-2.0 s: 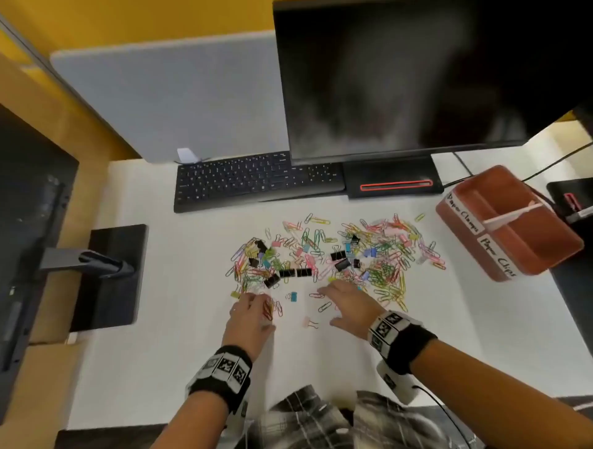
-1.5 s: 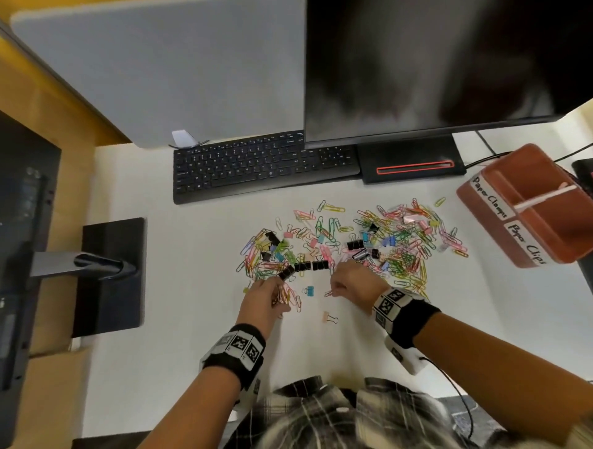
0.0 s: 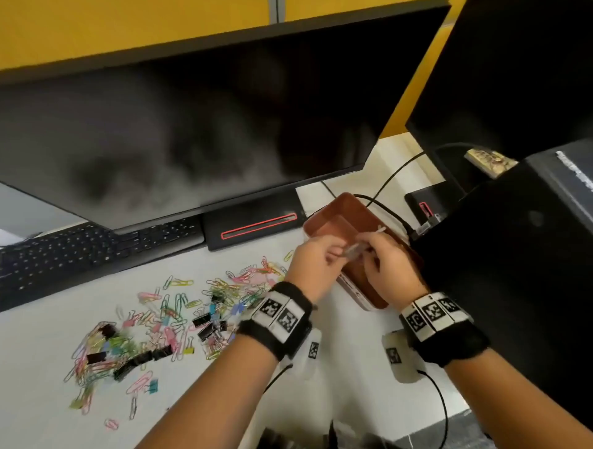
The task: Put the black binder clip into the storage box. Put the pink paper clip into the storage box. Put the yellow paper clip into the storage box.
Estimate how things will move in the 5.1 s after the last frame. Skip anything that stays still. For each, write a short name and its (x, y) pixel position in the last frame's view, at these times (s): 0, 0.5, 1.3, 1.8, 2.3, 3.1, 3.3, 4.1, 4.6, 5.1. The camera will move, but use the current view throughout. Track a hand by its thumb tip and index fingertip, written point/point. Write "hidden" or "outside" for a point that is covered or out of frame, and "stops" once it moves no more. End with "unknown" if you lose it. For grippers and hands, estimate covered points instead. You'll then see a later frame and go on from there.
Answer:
pink and pale paper clips: hidden hidden (236, 273) (350, 237) hidden hidden hidden hidden hidden hidden
pink paper clip: hidden hidden (266, 280) (367, 264) hidden hidden hidden hidden hidden hidden
yellow paper clips: hidden hidden hidden hidden hidden hidden hidden (224, 287) (216, 281) (360, 249)
left hand: (342, 261)/(344, 244) (243, 282)/(239, 259) (234, 272)/(236, 269) (354, 247)/(351, 239) (260, 254)/(264, 240) (244, 277)/(247, 279) (236, 267)/(238, 269) (214, 291)/(221, 283) (211, 281)/(212, 281) (357, 254)/(356, 247)
right hand: (365, 252)/(355, 240) (274, 268)/(263, 250) (274, 279)/(267, 280) (380, 262)/(371, 257) (311, 272)/(296, 253) (280, 268)/(280, 271) (262, 270)/(263, 272) (242, 301)/(239, 303) (244, 287)/(238, 289) (373, 261)/(369, 251)

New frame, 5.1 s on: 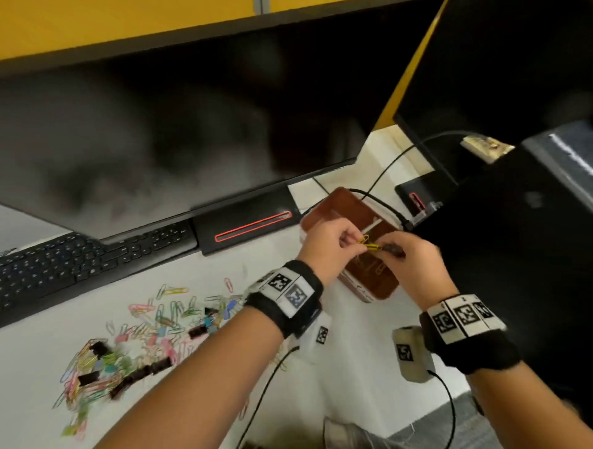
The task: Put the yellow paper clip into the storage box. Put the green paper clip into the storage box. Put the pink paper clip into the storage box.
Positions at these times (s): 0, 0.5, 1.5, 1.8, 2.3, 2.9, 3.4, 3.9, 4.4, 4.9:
pink and blue paper clips: hidden hidden (295, 285) (299, 284) (377, 255) hidden hidden hidden hidden hidden
left hand: (363, 248)/(362, 241) (262, 268)/(262, 257) (244, 298)/(246, 296) (242, 301)/(247, 296) (343, 257)/(339, 257) (252, 262)/(250, 250) (244, 267)/(241, 265) (221, 286)/(227, 282) (239, 292)/(239, 292) (256, 319)/(259, 307)
right hand: (378, 253)/(374, 244) (323, 273)/(312, 260) (301, 286)/(297, 285) (304, 286)/(302, 287) (378, 263)/(375, 254) (318, 282)/(308, 267) (273, 286)/(270, 275) (276, 282)/(270, 265) (268, 287)/(273, 288) (282, 322)/(277, 304)

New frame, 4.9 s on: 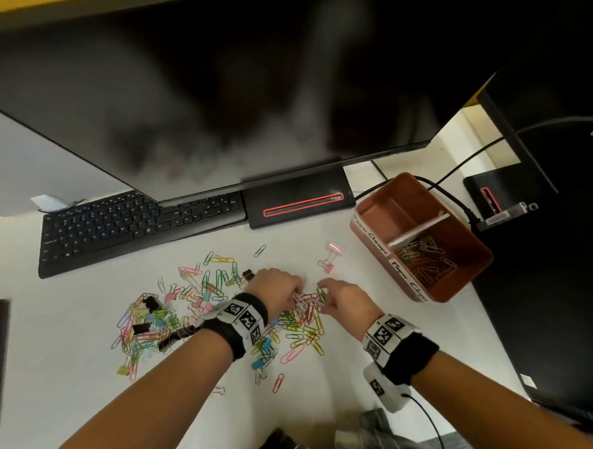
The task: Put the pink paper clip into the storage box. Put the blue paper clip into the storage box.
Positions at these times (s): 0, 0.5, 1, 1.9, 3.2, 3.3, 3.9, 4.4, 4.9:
small bunch of colored paper clips: hidden (296, 285) (300, 273) hidden hidden hidden hidden hidden hidden
pink and yellow paper clips: hidden hidden hidden hidden (288, 293) (289, 292) (345, 262) hidden hidden
left hand: (296, 300)/(299, 288) (297, 286)/(294, 284) (303, 277)/(304, 273) (310, 282)/(303, 266) (270, 299)/(282, 294) (272, 297)/(283, 291) (343, 267)/(342, 267) (431, 233)/(430, 231) (301, 357)/(283, 313)
right hand: (322, 307)/(318, 288) (327, 296)/(321, 293) (327, 293)/(324, 290) (366, 288)/(344, 277) (309, 286)/(302, 282) (309, 285)/(298, 275) (382, 259)/(383, 257) (457, 246)/(446, 234) (323, 344)/(306, 297)

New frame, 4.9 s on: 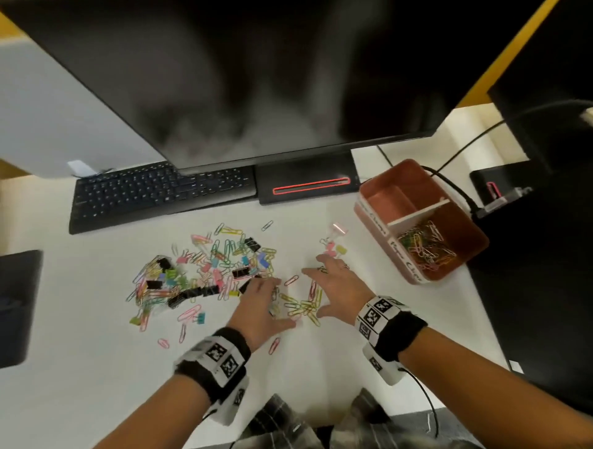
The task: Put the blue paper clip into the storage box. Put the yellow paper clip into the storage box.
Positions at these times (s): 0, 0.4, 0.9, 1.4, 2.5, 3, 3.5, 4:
blue binder clip: hidden hidden hidden hidden hidden hidden (374, 226) (334, 248)
left hand: (296, 322)/(283, 282) (283, 297)/(282, 293) (280, 283)/(285, 282) (300, 264)/(299, 266) (314, 292)/(310, 267) (302, 278)/(307, 273) (301, 272)/(308, 268) (296, 276)/(302, 275)
right hand: (318, 313)/(305, 269) (304, 291)/(301, 281) (308, 275)/(303, 264) (324, 257)/(324, 256) (423, 234)/(420, 228) (425, 237)/(420, 240) (376, 224)/(367, 217) (327, 297)/(332, 269)

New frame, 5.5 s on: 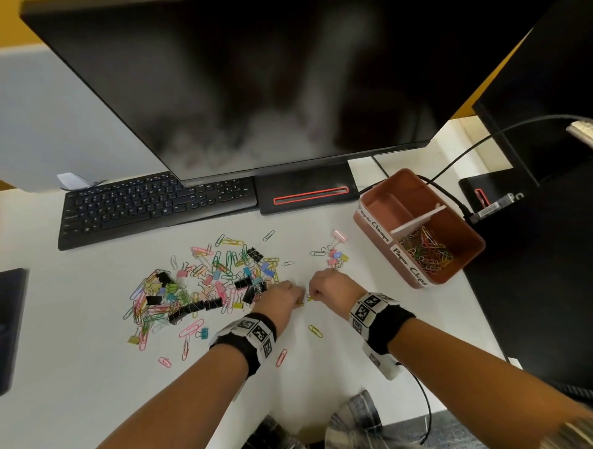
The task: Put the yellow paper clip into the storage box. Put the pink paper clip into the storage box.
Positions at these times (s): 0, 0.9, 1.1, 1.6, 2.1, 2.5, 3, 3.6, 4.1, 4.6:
bunch of yellow paper clips: (300, 302) (362, 251) (432, 226) hidden hidden hidden hidden hidden hidden hidden
yellow paper clip: hidden hidden hidden hidden hidden hidden hidden (260, 324) (261, 312) (261, 313)
left hand: (291, 297)/(298, 297) (365, 251)/(367, 250) (437, 232)/(440, 225) (298, 277)/(300, 273) (268, 348)/(259, 335) (260, 333)/(248, 314) (255, 306)/(260, 300) (260, 326)/(264, 311) (255, 310)/(259, 306) (253, 313)/(258, 309)
right hand: (321, 292)/(314, 293) (394, 265)/(387, 258) (444, 238)/(436, 231) (338, 321)/(333, 304) (309, 331)/(305, 330) (275, 304)/(276, 307) (282, 287)/(277, 284) (277, 304)/(278, 301) (281, 297)/(280, 291) (290, 294)/(286, 295)

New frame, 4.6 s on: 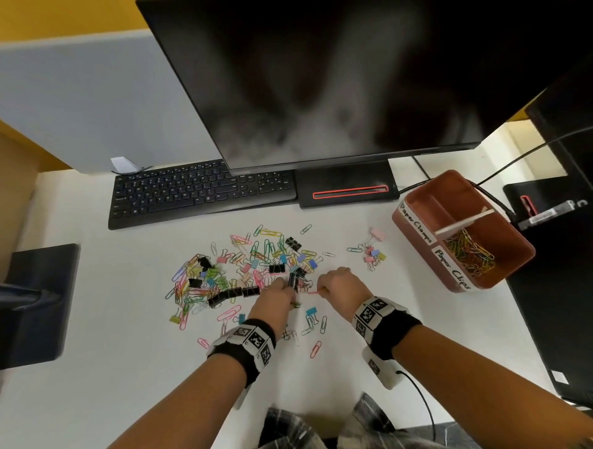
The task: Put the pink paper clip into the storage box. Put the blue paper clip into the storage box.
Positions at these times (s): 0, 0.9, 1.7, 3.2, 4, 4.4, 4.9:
yellow paper clip: (296, 304) (347, 282) hidden hidden hidden hidden hidden
pink paper clip: (312, 292) (373, 256) hidden hidden hidden hidden hidden
teal binder clip: (310, 313) (310, 313) (310, 313) (328, 302) (329, 303) (329, 303) hidden
teal binder clip: (241, 319) (241, 319) (241, 319) (241, 319) (241, 319) (241, 319) (282, 318)
left hand: (288, 304)/(293, 300) (345, 279)/(342, 280) (320, 292)/(317, 287) (314, 301)/(314, 303) (299, 338)/(302, 324) (291, 331)/(284, 328) (280, 328)/(277, 318)
right hand: (326, 288)/(321, 289) (372, 259)/(371, 259) (372, 302)/(358, 288) (355, 291)/(347, 284) (334, 263)/(329, 249) (333, 256)/(332, 257) (329, 305)/(325, 306)

